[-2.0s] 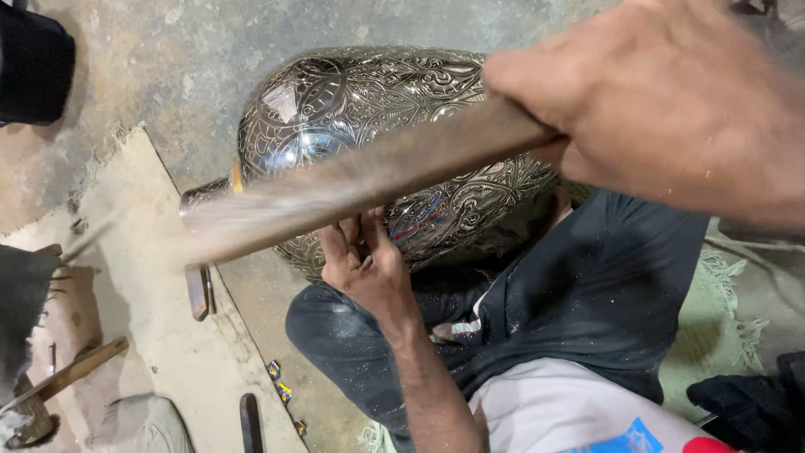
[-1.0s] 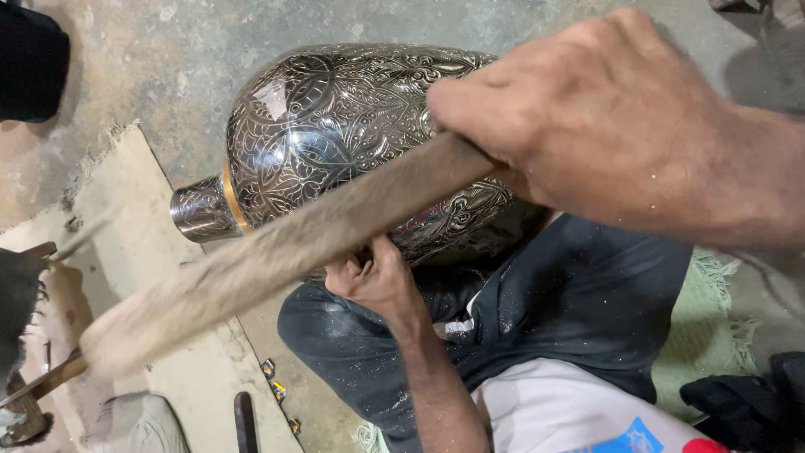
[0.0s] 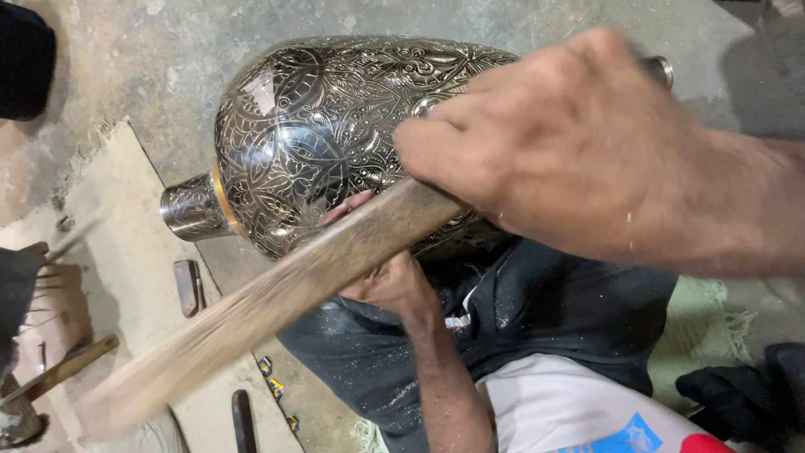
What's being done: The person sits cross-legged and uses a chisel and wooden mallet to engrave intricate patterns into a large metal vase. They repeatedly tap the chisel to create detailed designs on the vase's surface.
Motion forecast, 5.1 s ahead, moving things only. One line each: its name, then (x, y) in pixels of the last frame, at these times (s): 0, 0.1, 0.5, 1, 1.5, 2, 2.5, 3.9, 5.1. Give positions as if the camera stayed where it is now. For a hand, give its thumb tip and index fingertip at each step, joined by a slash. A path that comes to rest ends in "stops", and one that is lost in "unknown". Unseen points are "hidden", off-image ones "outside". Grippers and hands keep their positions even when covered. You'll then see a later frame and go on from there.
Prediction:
wooden mallet stick: (346, 252) (409, 200) (381, 221) (414, 199) (381, 225) (358, 261) (396, 227) (559, 159) (466, 204)
left hand: (388, 230)/(352, 207) (389, 233)/(348, 205) (387, 216)/(347, 210) (380, 224)/(350, 207) (378, 229)/(331, 238) (373, 231)/(337, 227) (383, 216)/(341, 215) (386, 223)/(361, 210) (383, 219)/(361, 214)
right hand: (442, 164)/(458, 151) (490, 148)/(488, 123) (477, 147)/(485, 131) (477, 137)/(515, 116) (457, 199)/(453, 141) (421, 202)/(448, 172) (417, 172)/(464, 158) (580, 239)/(586, 222) (558, 209)/(532, 174)

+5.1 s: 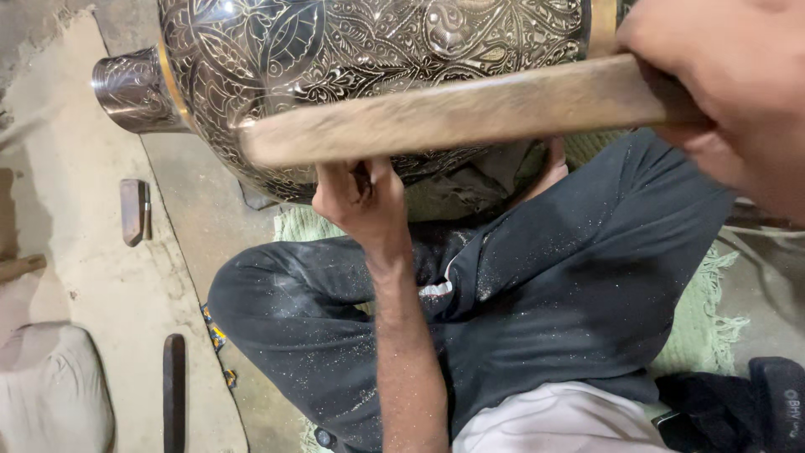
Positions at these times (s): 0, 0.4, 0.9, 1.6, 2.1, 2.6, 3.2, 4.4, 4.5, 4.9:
wooden mallet stick: (491, 111) (450, 138) (452, 133) (389, 202) (422, 172) (494, 48) (460, 70) (426, 121) (467, 110) (463, 86)
dark metal engraving chisel: hidden hidden hidden (351, 150) (363, 151) (305, 172) (330, 164) hidden hidden (355, 149)
left hand: (368, 145)/(340, 130) (385, 160)/(356, 139) (382, 150)/(338, 134) (388, 136)/(354, 131) (394, 155)/(355, 154) (340, 155)/(297, 152) (358, 150)/(321, 149) (366, 167)/(369, 198) (359, 173)/(356, 170) (355, 152)/(345, 150)
right hand: (619, 122)/(597, 60) (605, 105)/(598, 74) (585, 142)/(559, 85) (586, 136)/(559, 92) (570, 153)/(546, 107) (572, 115)/(579, 28) (594, 104)/(562, 54) (581, 103)/(556, 67) (579, 99)/(561, 50) (580, 85)/(562, 38)

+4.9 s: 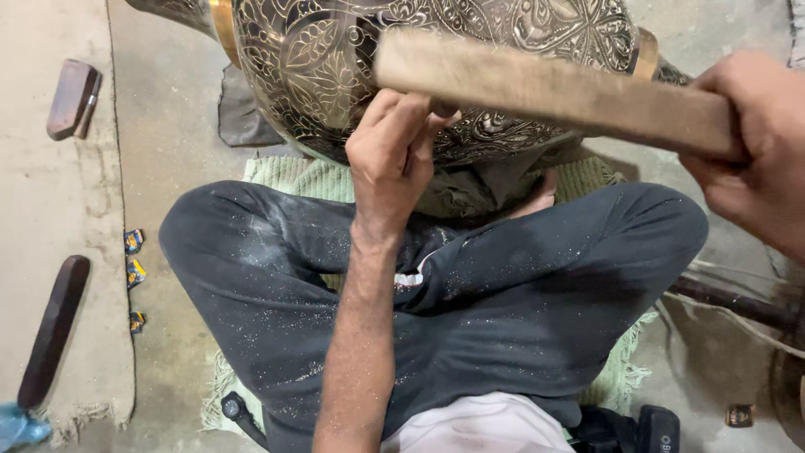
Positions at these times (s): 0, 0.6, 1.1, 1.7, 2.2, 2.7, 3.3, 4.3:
wooden mallet stick: (563, 96) (570, 109) (622, 20) (488, 107) (466, 121) (550, 106) (535, 100) (534, 89)
dark metal engraving chisel: (443, 108) (424, 94) (406, 81) hidden hidden hidden hidden hidden
left hand: (437, 112)/(435, 105) (431, 117)/(432, 102) (429, 89)/(396, 57) (428, 110)/(419, 104) (431, 126)/(422, 125) (426, 119)/(391, 93) (440, 123)/(416, 96) (448, 121)/(428, 101)
right hand: (672, 143)/(690, 94) (679, 141)/(697, 102) (678, 113)/(716, 31) (692, 144)/(696, 75) (702, 144)/(714, 87) (696, 154)/(710, 86) (697, 149)/(723, 105) (710, 136)/(730, 96)

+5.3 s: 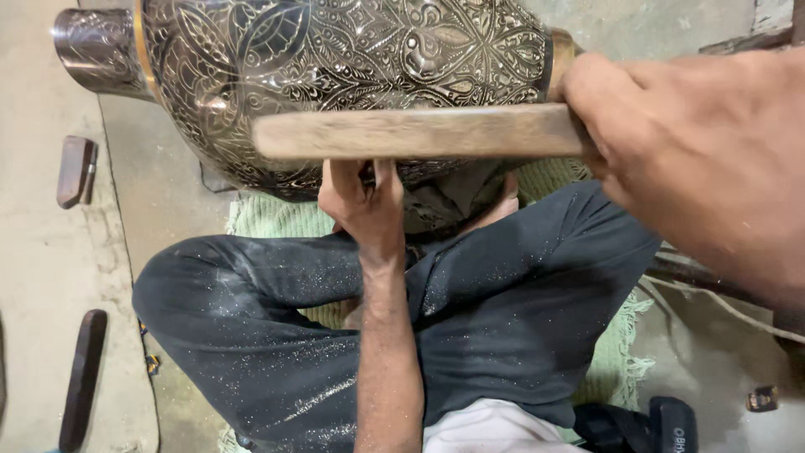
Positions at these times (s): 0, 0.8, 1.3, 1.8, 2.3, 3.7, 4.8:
wooden mallet stick: (434, 132) (421, 183) (529, 156) (604, 269) (615, 152) outside (527, 85)
dark metal engraving chisel: hidden (380, 141) (60, 255) outside outside outside outside
left hand: (380, 152)/(356, 133) (390, 151)/(383, 131) (104, 232)/(50, 241) (27, 124)/outside outside outside outside
right hand: (582, 140)/(570, 96) (587, 154)/(578, 116) (591, 224)/(595, 176) (563, 301)/(583, 282) (600, 222)/(578, 196) (581, 95)/(584, 45) (532, 163)/(542, 132)

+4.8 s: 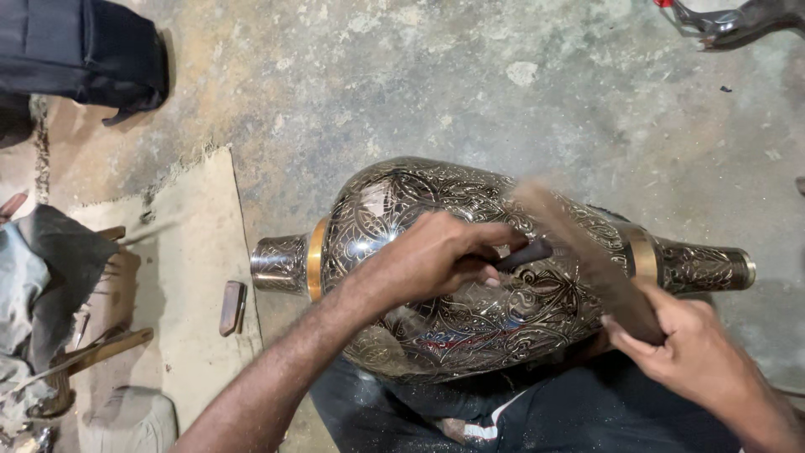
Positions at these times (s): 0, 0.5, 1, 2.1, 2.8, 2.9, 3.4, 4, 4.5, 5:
wooden mallet stick: (595, 267) (636, 288) (576, 301) (657, 318) (584, 296) (663, 301) (653, 230) (603, 231) (564, 246) (560, 303)
dark metal engraving chisel: (518, 257) (520, 268) (515, 284) (513, 284) (506, 278) (503, 275) (473, 249) (477, 246) (471, 241) (235, 257)
left hand: (499, 269)/(512, 247) (502, 286)/(528, 257) (493, 295)/(527, 270) (486, 297)/(517, 272) (485, 292)/(512, 268) (481, 290)/(507, 261) (467, 273)/(479, 235) (469, 272)/(479, 234) (462, 269)/(471, 233) (249, 251)/(234, 246)
right hand: (606, 333)/(613, 306) (604, 336)/(618, 329) (569, 364)/(580, 340) (585, 354)/(598, 345) (590, 357)/(602, 333) (586, 346)/(601, 331) (621, 305)/(630, 292) (603, 300)/(610, 287) (612, 309)/(617, 287) (631, 383)/(626, 358)

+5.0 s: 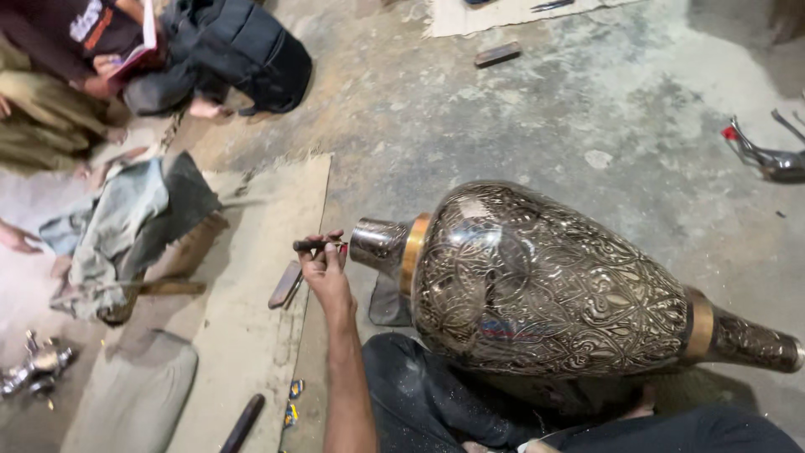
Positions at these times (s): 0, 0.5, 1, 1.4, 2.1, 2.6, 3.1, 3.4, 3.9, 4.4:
large engraved metal vase: (543, 283) (533, 288) (532, 292) (539, 299) (541, 304) (545, 302) (543, 303) (579, 308) stops
wooden mallet stick: (599, 356) (590, 412) outside outside outside outside outside outside outside (752, 377)
dark metal engraving chisel: (318, 245) (351, 259) (339, 238) (331, 247) (330, 260) (329, 265) (314, 272) (303, 276) (453, 275) (534, 266)
left hand: (331, 243)/(320, 236) (333, 253)/(357, 242) (313, 253)/(359, 227) (304, 256)/(345, 235) (314, 258)/(337, 245) (319, 256)/(338, 244) (326, 260)/(342, 248) (311, 269)/(305, 257) (471, 289)/(451, 255) (549, 282)/(526, 245)
right hand: (671, 442)/(663, 421) (757, 348)/(753, 346) (785, 302)/(752, 283) outside/(773, 284) outside/(788, 295) outside outside outside/(608, 452) outside outside/(772, 426)

